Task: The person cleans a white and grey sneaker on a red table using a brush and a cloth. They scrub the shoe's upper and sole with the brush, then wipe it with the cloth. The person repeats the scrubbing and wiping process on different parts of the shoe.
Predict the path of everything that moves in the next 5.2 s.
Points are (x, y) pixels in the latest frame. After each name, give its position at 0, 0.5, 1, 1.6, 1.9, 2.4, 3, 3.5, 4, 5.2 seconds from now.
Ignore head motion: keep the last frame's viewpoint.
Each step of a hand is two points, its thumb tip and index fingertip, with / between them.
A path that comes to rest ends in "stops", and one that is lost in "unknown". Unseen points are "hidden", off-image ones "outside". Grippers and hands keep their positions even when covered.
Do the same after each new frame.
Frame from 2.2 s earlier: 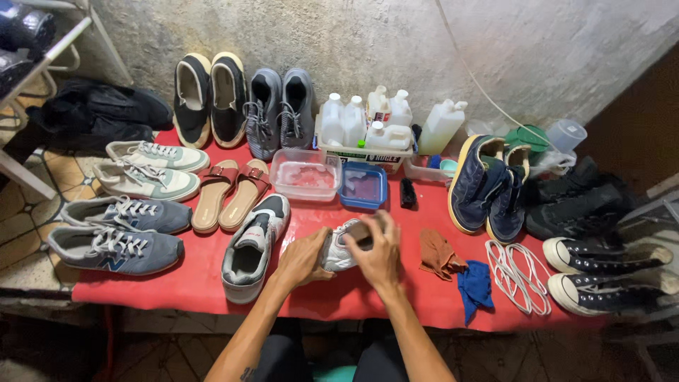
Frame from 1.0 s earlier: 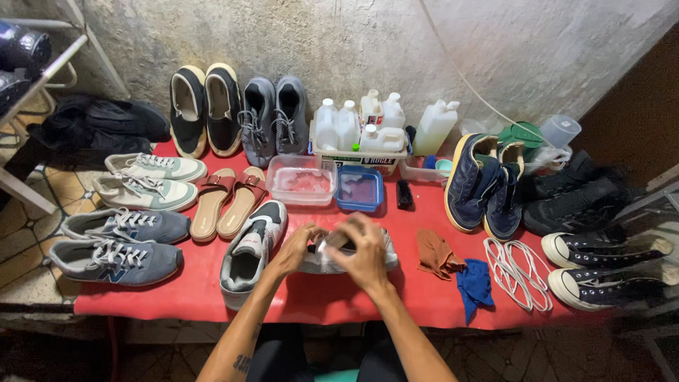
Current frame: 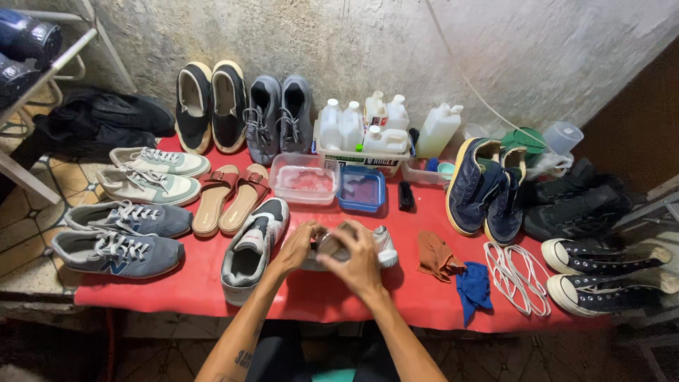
wooden shoe brush: (333, 245) (330, 250) (332, 247) (349, 232) (349, 234) (358, 240) (368, 250) (378, 253) (373, 257) (364, 231)
left hand: (314, 231)/(323, 238) (312, 231)/(327, 235) (313, 232)/(316, 242) (311, 230)/(326, 214) (312, 230)/(327, 212) (313, 232)/(330, 214) (322, 236)/(336, 218) (334, 275)/(334, 226) (330, 280)/(337, 230) (329, 283)/(333, 230)
right hand: (317, 258)/(328, 233) (313, 264)/(323, 236) (317, 269)/(322, 240) (332, 246)/(343, 224) (331, 248)/(345, 226) (339, 254)/(352, 232) (349, 259)/(365, 240) (365, 257)/(380, 243) (354, 275)/(370, 254) (346, 242)/(363, 223)

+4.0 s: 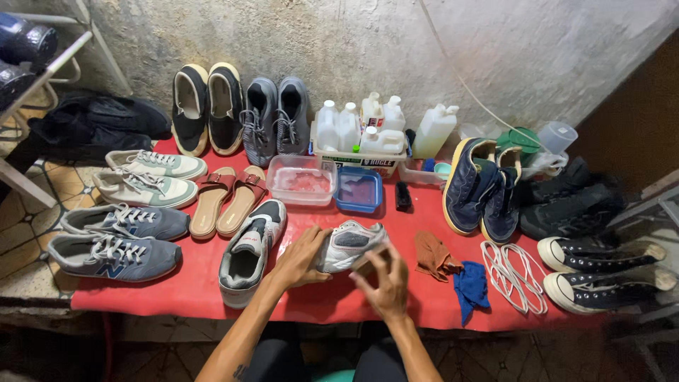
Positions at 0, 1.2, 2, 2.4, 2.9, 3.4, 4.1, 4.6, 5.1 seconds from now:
wooden shoe brush: (370, 257) (362, 232) (371, 240) (358, 261) (418, 217) (423, 220) stops
orange-brown cloth: (435, 257) (435, 257) (435, 257) (435, 257) (435, 257) (423, 244) (354, 236) (355, 239) (330, 243)
left hand: (328, 280)/(335, 231) (327, 283)/(331, 230) (327, 280)/(329, 224) (329, 280)/(330, 226) (329, 283)/(329, 232) (329, 279)/(329, 233) (327, 279)/(325, 236) stops
right hand: (352, 275)/(368, 254) (344, 242)/(361, 224) (352, 250)/(369, 231) (340, 279)/(352, 258) (403, 222)/(423, 212) (413, 259)/(431, 245) (353, 254)/(344, 233) (380, 257)/(361, 235) (328, 270)/(311, 255)

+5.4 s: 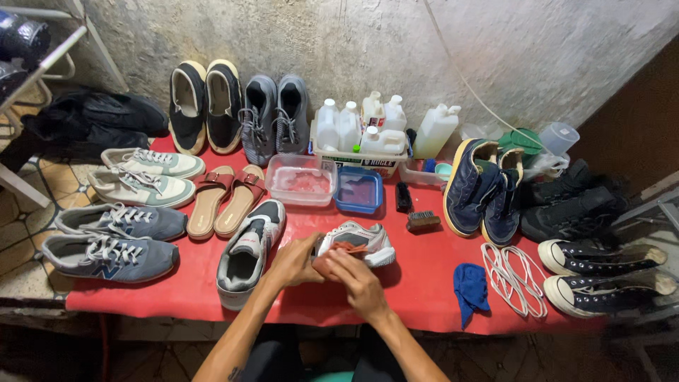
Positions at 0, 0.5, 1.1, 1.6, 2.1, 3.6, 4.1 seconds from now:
white and grey sneaker: (350, 245) (345, 245) (341, 251) (351, 246) (342, 251) (351, 248) (352, 261)
orange-brown cloth: (335, 258) (362, 257) (365, 236) (336, 265) (381, 258) (338, 269) (428, 281)
left hand: (320, 279)/(322, 238) (327, 280)/(323, 243) (326, 280)/(324, 239) (329, 284)/(325, 244) (326, 282)/(323, 241) (321, 284)/(325, 247) (326, 297)/(329, 251)
right hand: (352, 278)/(327, 260) (364, 274)/(348, 253) (362, 244)/(353, 224) (335, 273)/(318, 264) (388, 247)/(386, 231) (336, 281)/(316, 264) (440, 260)/(438, 248)

